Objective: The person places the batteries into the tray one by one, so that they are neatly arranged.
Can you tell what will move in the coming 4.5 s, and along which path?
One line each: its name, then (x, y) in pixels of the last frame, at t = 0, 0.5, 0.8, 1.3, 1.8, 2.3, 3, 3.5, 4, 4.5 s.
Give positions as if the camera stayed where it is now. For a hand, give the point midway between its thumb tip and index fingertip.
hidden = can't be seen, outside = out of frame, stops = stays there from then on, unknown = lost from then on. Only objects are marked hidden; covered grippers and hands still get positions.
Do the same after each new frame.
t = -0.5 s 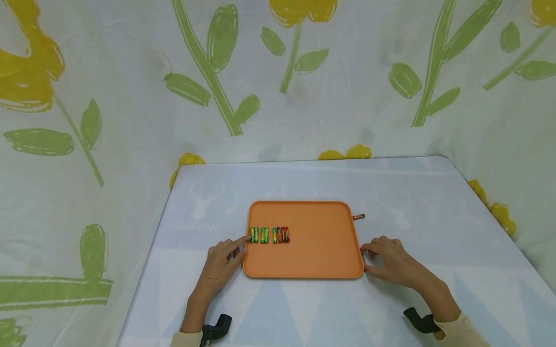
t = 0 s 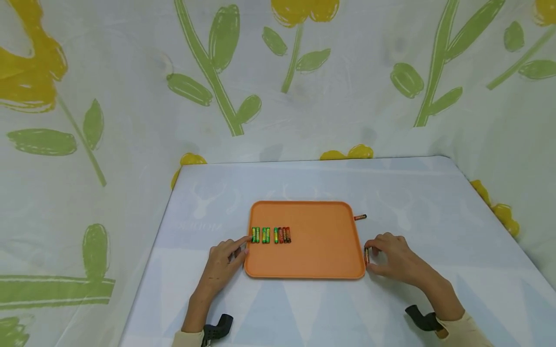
red and black battery: (367, 255) (349, 242) (338, 237) (327, 233) (318, 232) (310, 232) (299, 233) (295, 233) stops
right hand: (366, 261) (349, 247) (337, 242) (327, 239) (317, 238) (308, 237) (297, 237) (293, 237) (298, 234) (336, 222)

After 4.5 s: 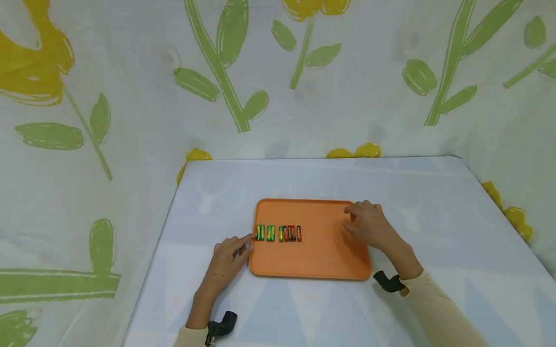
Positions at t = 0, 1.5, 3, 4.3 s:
red and black battery: hidden (371, 225) (348, 224) (315, 231)
right hand: (343, 221) (371, 226) (347, 229) (313, 237)

